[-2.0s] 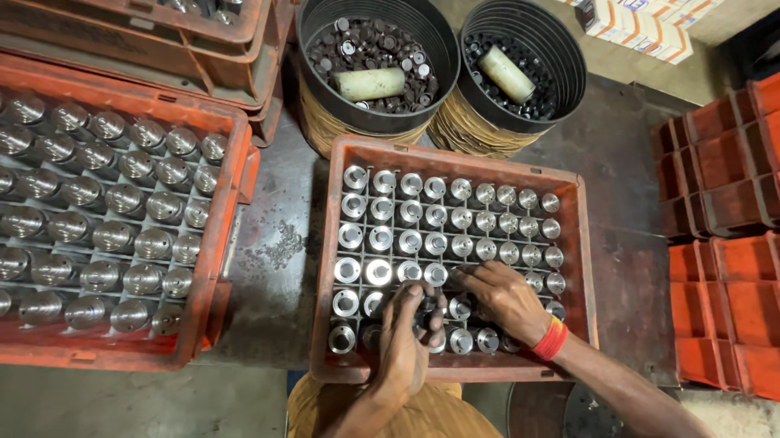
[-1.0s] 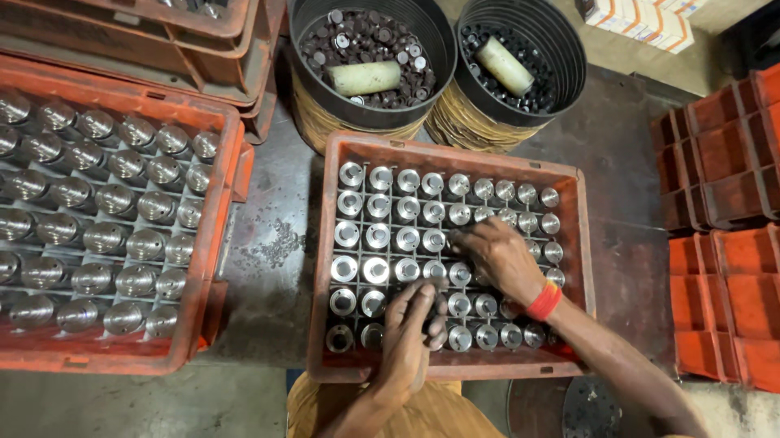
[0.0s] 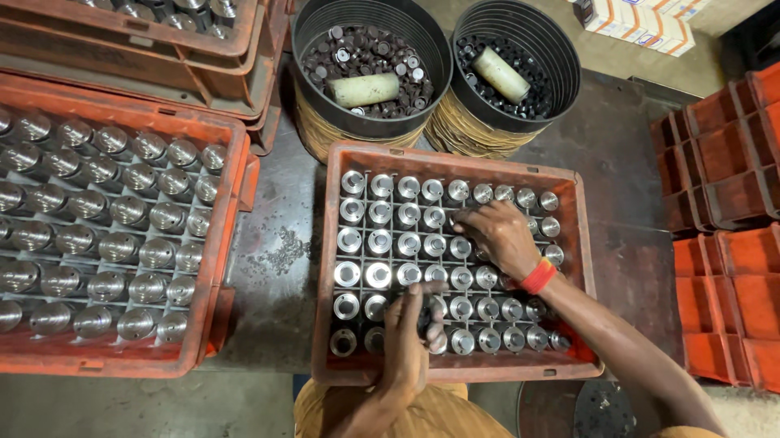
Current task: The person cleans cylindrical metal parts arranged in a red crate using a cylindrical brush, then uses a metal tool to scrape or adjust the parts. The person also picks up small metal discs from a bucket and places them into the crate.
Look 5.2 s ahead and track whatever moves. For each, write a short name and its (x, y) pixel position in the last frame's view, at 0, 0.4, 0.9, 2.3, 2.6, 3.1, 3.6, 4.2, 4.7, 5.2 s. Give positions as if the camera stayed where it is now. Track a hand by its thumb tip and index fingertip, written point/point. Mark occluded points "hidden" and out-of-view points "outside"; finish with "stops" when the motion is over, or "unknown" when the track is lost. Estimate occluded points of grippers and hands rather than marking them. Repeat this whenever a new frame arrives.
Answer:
handful of small black discs: (427, 316) (431, 301) (433, 322) (468, 316) (457, 322) (462, 308) (451, 316) (432, 325) (430, 330) (480, 299)
left hand: (417, 289)/(442, 290) (418, 280)/(435, 272) (422, 284)/(443, 305) (468, 287)/(476, 288) (458, 285)/(471, 298) (475, 299)/(470, 287) (445, 283)/(458, 284) (412, 285)/(437, 265) (402, 288)/(433, 267) (450, 282)/(493, 273)
right hand: (469, 233)/(458, 212) (458, 271)/(449, 261) (468, 196)/(463, 184) (507, 287)/(500, 274) (519, 258)/(500, 236) (492, 302)/(484, 284) (506, 224)/(502, 203) (518, 189)/(518, 173) (517, 212)/(516, 193) (517, 309)/(518, 296)

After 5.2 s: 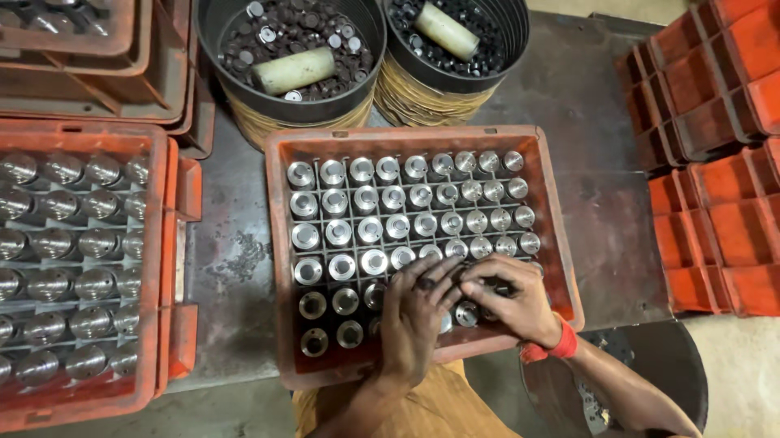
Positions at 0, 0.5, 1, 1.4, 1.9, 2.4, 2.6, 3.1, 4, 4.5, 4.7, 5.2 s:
handful of small black discs: (427, 286) (438, 288) hidden hidden hidden hidden outside (448, 312) (436, 302) (460, 288) (451, 301) (444, 291)
left hand: (393, 274)/(438, 257) (404, 279)/(440, 253) (390, 270)/(419, 258) (388, 266)/(418, 256) (397, 287)/(431, 279) (394, 284)/(432, 283) (395, 290)/(427, 291) (432, 281)/(458, 273) (428, 267)/(444, 272) (456, 276)/(459, 270) (448, 269)/(459, 277) (451, 270)/(451, 254)
right hand: (467, 289)/(467, 277) (459, 302)/(450, 286) (498, 262)/(481, 239) (492, 232)/(490, 209) (419, 46)/(419, 31) (443, 4)/outside outside (432, 310)/(432, 299) (496, 234)/(476, 213) (474, 265)/(466, 255) (492, 193)/(494, 178) (480, 226)/(474, 198)

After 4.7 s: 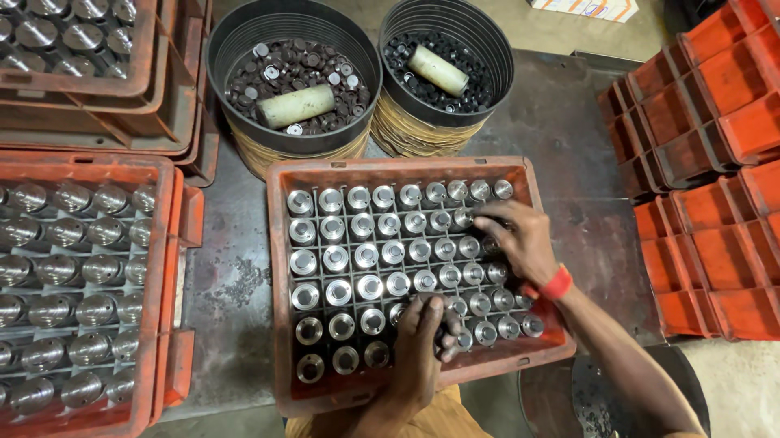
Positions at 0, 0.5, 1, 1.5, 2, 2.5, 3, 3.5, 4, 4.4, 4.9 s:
handful of small black discs: (440, 332) (434, 323) (429, 317) (428, 323) (428, 314) (438, 320) (445, 310) (431, 321) (438, 324) stops
left hand: (437, 301)/(448, 309) (440, 301)/(440, 285) (416, 290)/(431, 292) (424, 298)/(428, 276) (419, 292)/(437, 290) (432, 294)/(446, 293) (459, 305)/(442, 281) (427, 298)/(436, 294) (431, 298)/(445, 294) (443, 298)/(452, 304) (437, 292)/(446, 300)
right hand: (479, 226)/(480, 212) (467, 259)/(461, 232) (474, 194)/(467, 178) (462, 221)/(456, 207) (481, 219)/(478, 205) (491, 201)/(479, 182) (466, 309)/(454, 302) (502, 216)/(502, 201) (488, 238)/(488, 217) (485, 286)/(486, 281) (500, 250)/(488, 232)

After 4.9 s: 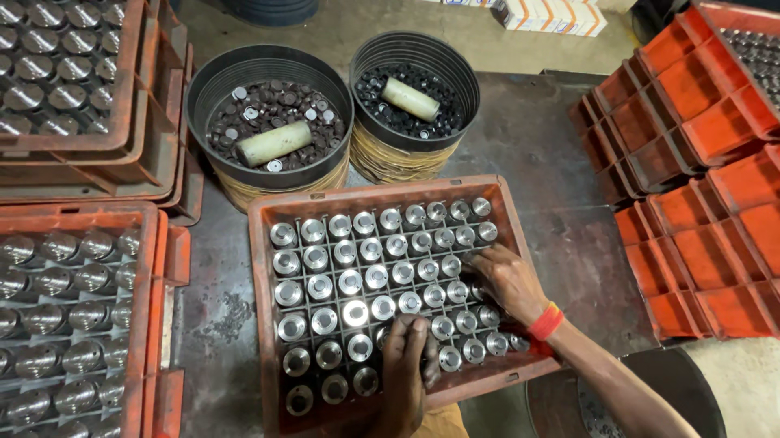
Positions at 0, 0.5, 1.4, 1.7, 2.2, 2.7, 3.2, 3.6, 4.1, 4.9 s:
handful of small black discs: (425, 353) (436, 351) (444, 357) (440, 352) (455, 354) hidden hidden hidden (417, 94) (414, 351)
left hand: (420, 322)/(430, 329) (437, 330)/(438, 323) (442, 335)/(445, 321) (432, 332)/(440, 325) (465, 351)/(451, 309) (450, 336)/(450, 327) (445, 334)/(447, 326) (443, 337)/(448, 334) (439, 346)/(443, 344) (400, 333)/(423, 331)
right hand: (483, 273)/(468, 255) (469, 332)/(462, 315) (472, 338)/(465, 325) (509, 267)/(498, 250) (471, 353)/(456, 337) (519, 297)/(502, 276) (491, 172)/(490, 155) (365, 123)/(369, 105) (403, 47)/(401, 49) (425, 346)/(424, 336)

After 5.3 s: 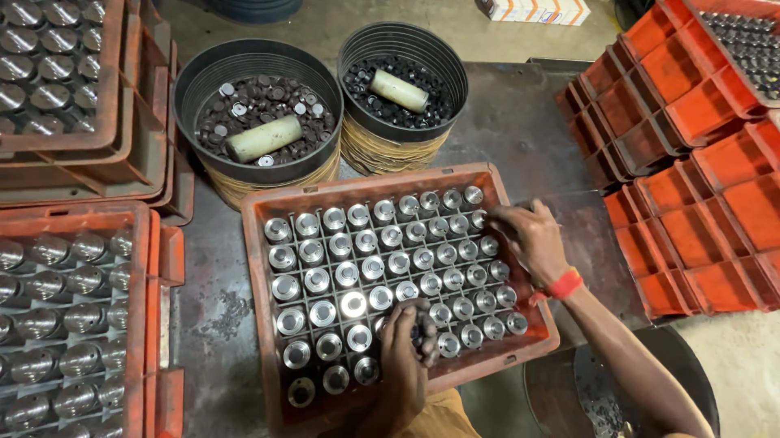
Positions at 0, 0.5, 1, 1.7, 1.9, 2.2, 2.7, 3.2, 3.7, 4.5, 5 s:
cream cylindrical tool: (399, 90) (399, 90) (399, 90) (399, 90) (399, 90) (399, 90) (392, 89) (553, 155) (560, 300) (537, 270) (551, 206)
handful of small black discs: (418, 333) (422, 335) (424, 335) (437, 308) (438, 339) (495, 123) hidden hidden hidden hidden hidden
left hand: (411, 309)/(426, 310) (419, 310)/(426, 298) (422, 312)/(430, 310) (420, 312)/(429, 309) (460, 346)/(458, 335) (299, 360)/(288, 352) (302, 357)/(292, 355) (312, 363)/(303, 354) (287, 388)/(278, 389) (281, 390)/(277, 392) (296, 380)/(290, 380)
right hand: (497, 227)/(494, 210) (475, 247)/(475, 220) (484, 201)/(481, 188) (476, 277)/(445, 281) (448, 312)/(423, 318) (514, 94)/(478, 93) (387, 98)/(385, 67) (595, 136)/(552, 118) (558, 291)/(586, 259) (526, 264)/(541, 245) (547, 204)/(572, 184)

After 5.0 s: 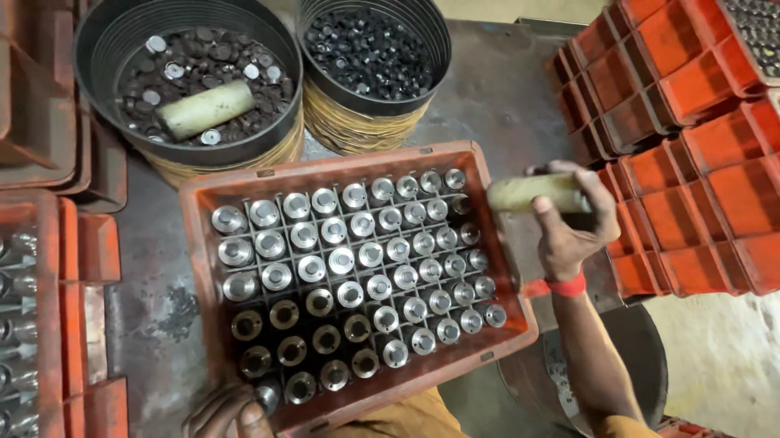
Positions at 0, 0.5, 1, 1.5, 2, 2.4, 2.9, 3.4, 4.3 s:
cream cylindrical tool: (536, 193) (480, 153) (425, 168) (488, 154) (438, 206) (498, 177) (445, 229) (447, 268) (490, 295)
right hand: (537, 202)/(568, 179) (471, 149)/(486, 122) (420, 173)/(428, 147) (490, 163)/(515, 135) (427, 223)/(432, 200) (490, 183)/(514, 154) (437, 247)/(450, 224) (443, 293)/(448, 269) (488, 320)/(503, 296)

